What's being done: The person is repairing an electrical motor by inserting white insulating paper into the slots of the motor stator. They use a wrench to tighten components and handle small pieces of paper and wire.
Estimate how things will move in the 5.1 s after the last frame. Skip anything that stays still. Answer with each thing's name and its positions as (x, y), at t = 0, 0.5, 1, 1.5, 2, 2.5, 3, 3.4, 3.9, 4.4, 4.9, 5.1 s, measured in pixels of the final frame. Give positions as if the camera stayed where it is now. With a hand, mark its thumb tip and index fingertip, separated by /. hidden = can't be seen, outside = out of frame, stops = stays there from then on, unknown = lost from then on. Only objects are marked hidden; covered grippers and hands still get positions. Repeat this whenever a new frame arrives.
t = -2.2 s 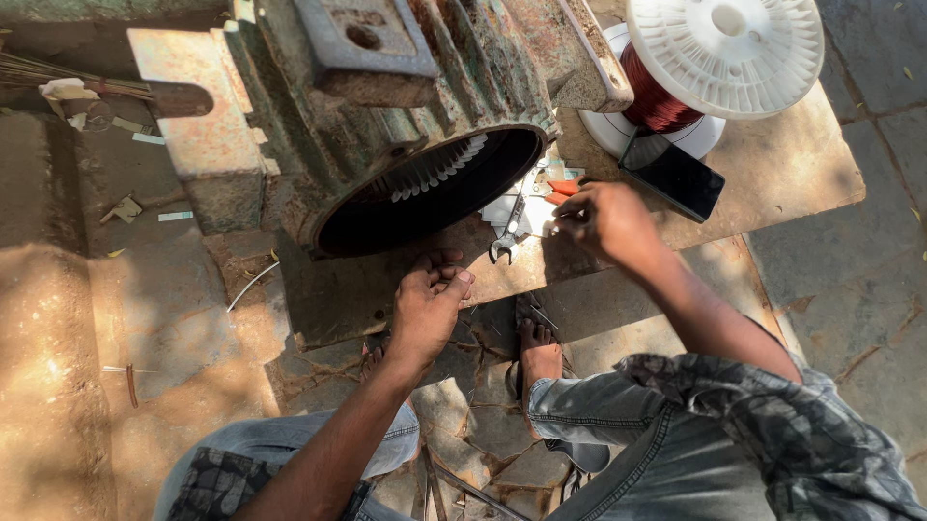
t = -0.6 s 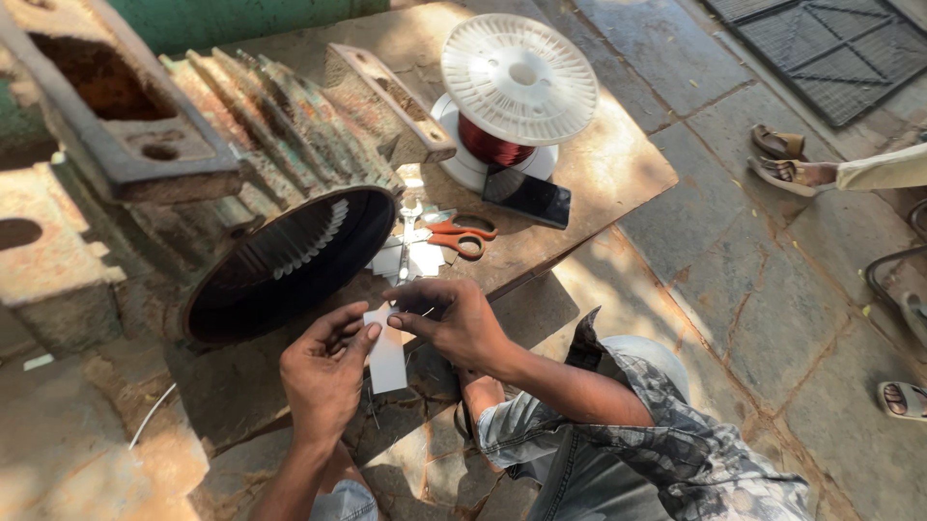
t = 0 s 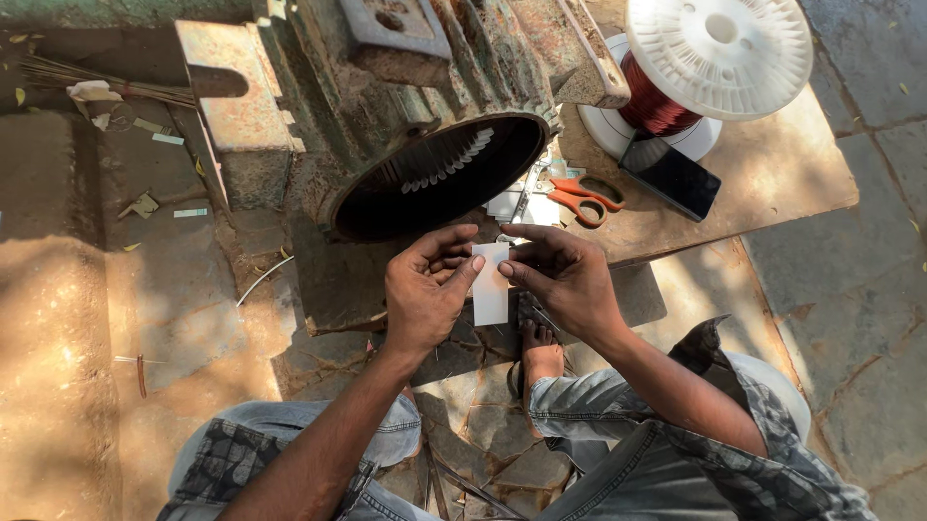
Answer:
white insulating paper strip: (491, 284) (494, 242) (498, 287) (488, 284) (498, 283) (498, 286) (503, 276) (499, 276) (502, 286) (497, 280) (486, 263) (485, 272)
left hand: (480, 261)/(473, 230) (474, 275)/(473, 244) (485, 264)/(484, 250) (479, 258)/(479, 243) (486, 258)/(488, 252) (494, 265)/(495, 253) (489, 265)/(489, 246) (489, 262)/(487, 258) (496, 262)/(494, 258) (495, 263)/(493, 253) (473, 257)/(472, 250) (472, 256)/(470, 252)
right hand: (505, 269)/(505, 229) (539, 235)/(530, 231) (509, 264)/(508, 244) (493, 261)/(493, 244) (507, 259)/(506, 249) (513, 264)/(510, 250) (520, 262)/(523, 241) (517, 267)/(519, 249) (513, 263)/(513, 255) (512, 265)/(514, 251) (501, 258)/(506, 246) (498, 266)/(501, 253)

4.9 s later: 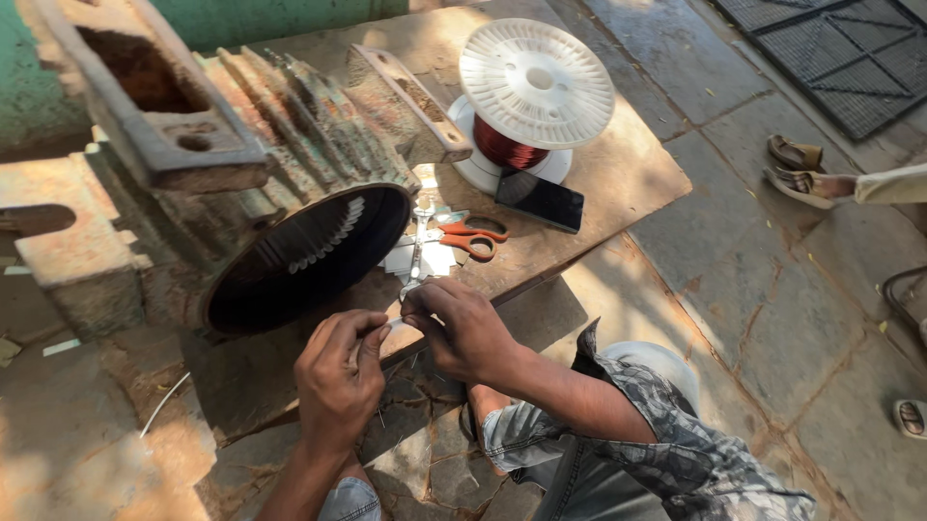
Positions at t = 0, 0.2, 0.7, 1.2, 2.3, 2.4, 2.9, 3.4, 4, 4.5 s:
white insulating paper strip: (397, 329) (399, 337) (395, 326) (380, 313) (408, 347) stops
left hand: (383, 327)/(380, 320) (382, 326)/(380, 323) (385, 329)/(380, 327) (350, 314)/(351, 311) (390, 323)/(385, 308) (386, 321)/(382, 305) (390, 326)/(385, 310) (391, 327)/(390, 313) stops

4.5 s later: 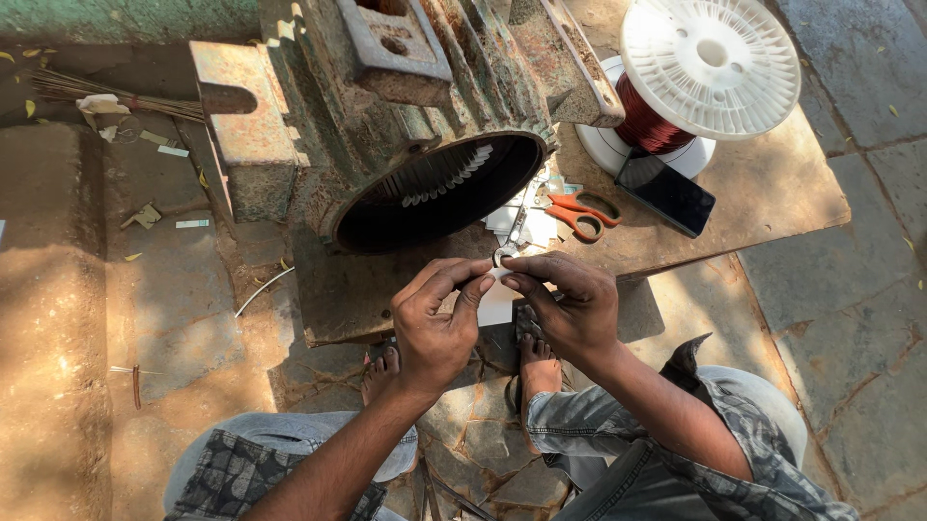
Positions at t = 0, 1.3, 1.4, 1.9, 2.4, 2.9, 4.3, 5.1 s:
white insulating paper strip: (495, 300) (500, 294) (501, 296) (499, 290) (497, 292) (487, 278) (451, 302) (463, 304)
silver open-ended wrench: (520, 220) (520, 220) (520, 220) (520, 220) (520, 220) (520, 220) (532, 226) (540, 283)
left hand: (490, 278)/(488, 266) (493, 276)/(493, 265) (494, 278)/(494, 267) (483, 275)/(485, 266) (497, 277)/(493, 269) (466, 269)/(464, 258) (466, 275)/(426, 262) (470, 283)/(432, 269)
right hand: (509, 279)/(507, 262) (510, 274)/(511, 268) (510, 275)/(513, 267) (510, 273)/(511, 262) (512, 275)/(511, 266) (497, 270)/(503, 258) (552, 224)/(530, 222) (502, 295)/(500, 280)

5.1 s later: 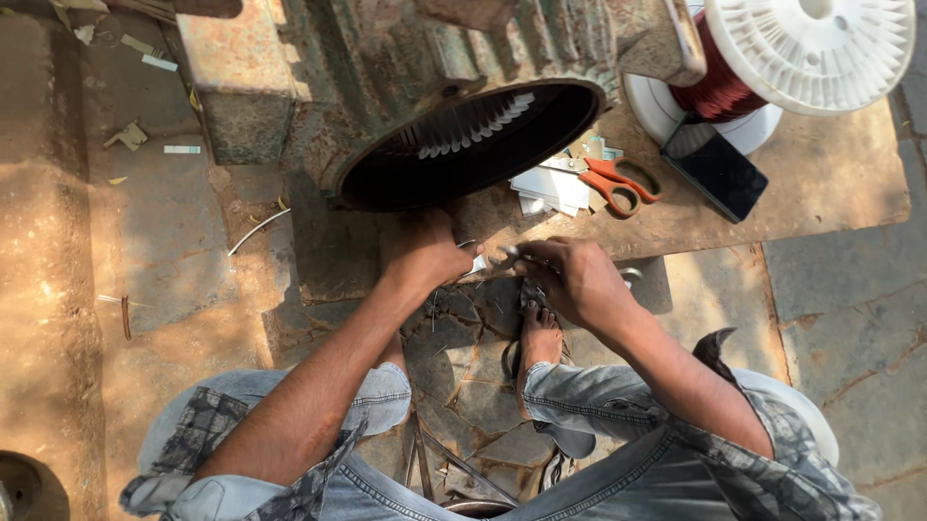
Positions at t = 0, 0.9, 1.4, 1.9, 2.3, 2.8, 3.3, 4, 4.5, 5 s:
white insulating paper strip: (472, 265) (478, 258) (479, 253) (464, 245) (465, 240) (467, 251) (465, 245) (460, 258) (467, 244) (460, 255)
silver open-ended wrench: (568, 265) (550, 272) (545, 271) (533, 258) (534, 259) (541, 277) (536, 270) (554, 285) (578, 278) (554, 282)
left hand: (483, 244)/(442, 221) (483, 245)/(447, 233) (486, 237)/(453, 218) (470, 254)/(442, 243) (466, 254)/(442, 243) (469, 257)/(441, 243) (470, 252)/(440, 237) (469, 262)/(455, 248) (473, 258)/(458, 247) (469, 245)/(447, 274)
right hand: (519, 267)/(519, 249) (484, 277)/(494, 258) (486, 275)/(496, 257) (476, 256)/(486, 241) (479, 250)/(493, 240) (477, 267)/(489, 255) (478, 263)/(492, 246) (495, 279)/(501, 263) (509, 274)/(520, 255) (489, 282)/(502, 261)

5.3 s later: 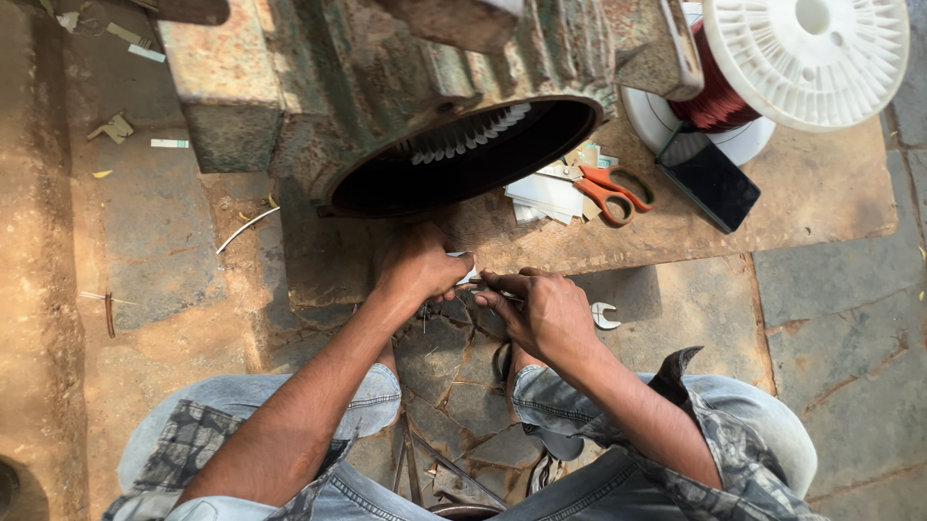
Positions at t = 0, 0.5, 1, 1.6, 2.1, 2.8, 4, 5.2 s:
white insulating paper strip: (463, 269) (466, 271) (458, 265) (457, 255) (460, 263) (465, 258) (448, 218) (488, 229)
silver open-ended wrench: (543, 298) (541, 303) (540, 297) (534, 282) (534, 292) (540, 295) (538, 208) (588, 213)
left hand: (472, 254)/(451, 282) (475, 253)/(449, 277) (462, 271)/(428, 265) (458, 268)/(430, 253) (460, 272)/(430, 258) (467, 266)/(438, 246) (449, 228)/(427, 232) (481, 212)/(486, 198)
right hand: (482, 300)/(493, 282) (469, 294)/(483, 280) (478, 291)/(488, 277) (470, 265)/(482, 251) (472, 282)/(492, 272) (475, 278)/(491, 262) (500, 236)/(511, 198) (487, 247)/(491, 216)

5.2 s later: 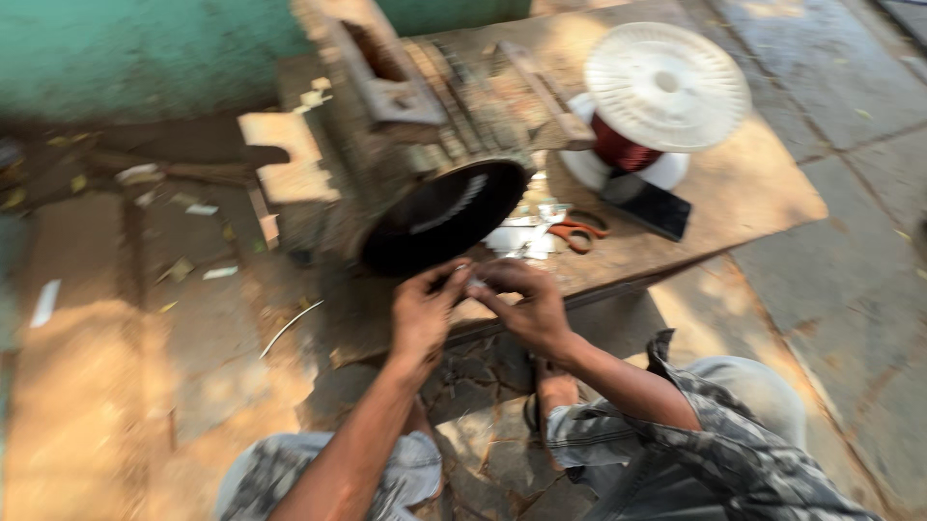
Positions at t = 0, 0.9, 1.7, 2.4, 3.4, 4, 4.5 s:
white insulating paper strip: (472, 282) (435, 248) (428, 242) (427, 241) (427, 240) (423, 236) hidden
left hand: (464, 271)/(467, 262) (336, 236)/(330, 218) (321, 204)/(305, 181) (326, 203)/(308, 185) (332, 197)/(306, 179) (345, 185)/(313, 178) (351, 173)/(317, 166)
right hand: (473, 293)/(472, 271) (436, 256)/(441, 248) (432, 245)/(439, 249) (440, 250)/(439, 256) (425, 260)/(431, 258) (428, 242)/(432, 238) (429, 235)/(434, 231)

